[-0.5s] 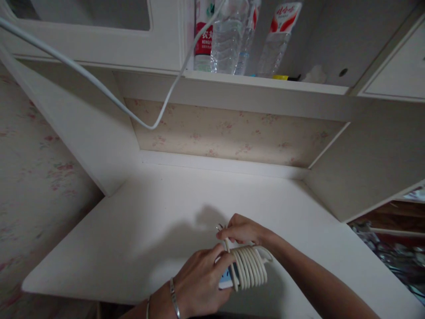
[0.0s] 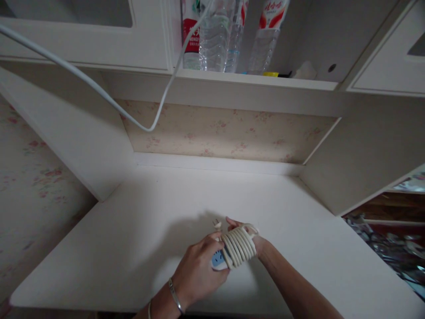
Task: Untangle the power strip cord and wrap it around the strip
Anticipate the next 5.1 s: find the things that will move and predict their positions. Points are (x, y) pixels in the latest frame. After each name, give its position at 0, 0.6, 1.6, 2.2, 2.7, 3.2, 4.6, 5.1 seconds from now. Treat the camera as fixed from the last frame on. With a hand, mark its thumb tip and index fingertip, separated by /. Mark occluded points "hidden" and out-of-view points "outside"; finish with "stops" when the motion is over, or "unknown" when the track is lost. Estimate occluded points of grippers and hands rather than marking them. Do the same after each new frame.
white and blue power strip with cord: (232, 251) (229, 240) (262, 236) (288, 201) (290, 197) (292, 192) hidden hidden
left hand: (222, 266)/(229, 248) (226, 255)/(226, 236) (250, 275)/(253, 248) (211, 253)/(218, 250) (213, 248)/(217, 250) (212, 249)/(216, 252) unknown
right hand: (228, 221)/(231, 236) (230, 232)/(224, 222) (258, 231)/(256, 229) (282, 194)/(285, 201) unknown

